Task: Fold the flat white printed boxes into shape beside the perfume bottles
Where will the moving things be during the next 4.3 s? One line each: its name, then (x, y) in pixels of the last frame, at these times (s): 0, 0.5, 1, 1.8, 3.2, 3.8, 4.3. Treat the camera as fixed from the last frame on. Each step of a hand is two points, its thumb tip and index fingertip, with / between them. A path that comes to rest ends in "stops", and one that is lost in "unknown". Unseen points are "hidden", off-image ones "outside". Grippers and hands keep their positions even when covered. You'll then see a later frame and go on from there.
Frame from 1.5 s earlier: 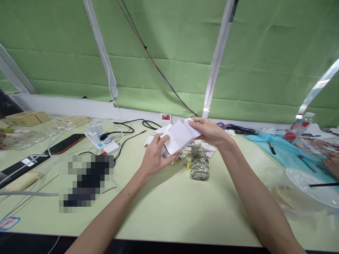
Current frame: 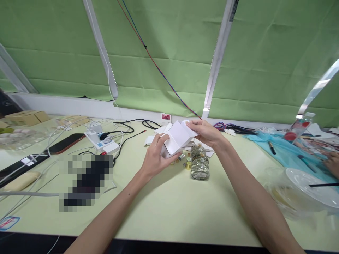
right hand: (183, 123)/(189, 130) (182, 124)/(188, 131) (180, 125)/(186, 131) (180, 126)/(188, 132) (178, 129)/(185, 135) (177, 129)/(184, 135) (175, 132)/(183, 136)

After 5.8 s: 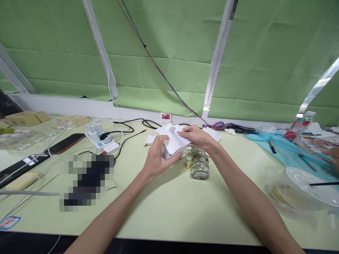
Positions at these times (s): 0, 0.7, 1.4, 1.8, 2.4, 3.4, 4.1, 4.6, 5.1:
white box with green flower picture: (175, 143) (174, 143) (173, 146) (173, 147) (173, 148) (175, 149) (180, 152) (180, 152) (181, 149)
left hand: (179, 153)/(171, 140) (178, 152)/(169, 140) (179, 153)/(171, 140) (180, 153)/(171, 140) (180, 153)/(172, 140) (181, 154)/(170, 141) (182, 158)/(174, 143) stops
right hand: (174, 134)/(181, 138) (174, 132)/(179, 133) (168, 132)/(171, 136) (166, 134)/(172, 140) (165, 136)/(170, 142) (174, 132)/(173, 133) (177, 133)/(177, 135) (177, 133)/(178, 133) (181, 130)/(181, 131)

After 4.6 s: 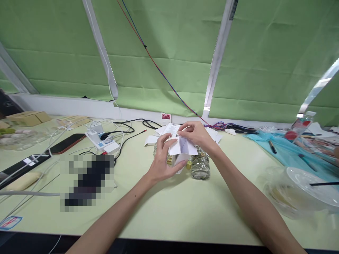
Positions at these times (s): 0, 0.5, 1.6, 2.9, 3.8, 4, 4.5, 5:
white box with green flower picture: (181, 152) (182, 149) (177, 147) (179, 134) (170, 136) (170, 136) (216, 128) (220, 147)
left hand: (184, 160)/(178, 141) (183, 157)/(174, 140) (176, 148)/(168, 142) (187, 168)/(185, 175) (200, 186)/(191, 195) (201, 188)/(193, 196) (202, 189)/(194, 198) (203, 190)/(194, 199)
right hand: (178, 133)/(178, 133) (181, 131)/(182, 131) (182, 133)/(182, 132) (188, 124)/(187, 120) (179, 127)/(178, 126) (180, 127)/(178, 126) (230, 122)/(230, 121) (230, 141)/(226, 136)

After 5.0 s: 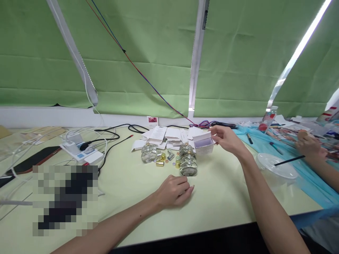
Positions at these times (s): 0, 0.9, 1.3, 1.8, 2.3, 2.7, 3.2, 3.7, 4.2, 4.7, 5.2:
white box with green flower picture: (203, 144) (205, 162) (204, 162) (199, 162) (193, 162) stops
ribbed glass perfume bottle: (188, 162) (188, 162) (188, 162) (183, 160) (177, 160) (176, 159) (175, 162) stops
flat white box blank: (196, 132) (196, 132) (196, 132) (196, 132) (196, 132) (196, 132) (196, 132) (196, 132) (196, 132) (193, 132) (188, 132)
left hand: (190, 186)/(183, 196) (192, 187)/(184, 196) (191, 186)/(184, 195) (187, 181)/(189, 184) (182, 176)/(182, 183) (181, 175)/(180, 183) (189, 189)/(181, 197) (190, 192)/(181, 200) stops
right hand: (211, 137)/(208, 134) (220, 171)/(205, 152) (217, 175)/(202, 150) (213, 174)/(197, 151) (207, 172)/(192, 150) (205, 173)/(192, 150) (206, 165)/(196, 150) (198, 143)/(199, 146) (199, 138)/(198, 136) (187, 134)/(194, 128) unknown

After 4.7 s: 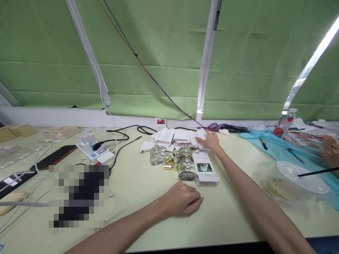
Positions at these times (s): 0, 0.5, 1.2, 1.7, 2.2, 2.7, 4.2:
flat white box blank: (202, 134) (197, 134) (189, 135) (178, 137) hidden hidden hidden
left hand: (200, 199)/(191, 207) (200, 199)/(191, 206) (200, 199)/(191, 206) (199, 199)/(191, 206) (200, 200)/(191, 206) (199, 200)/(191, 207) (175, 159)/(174, 163)

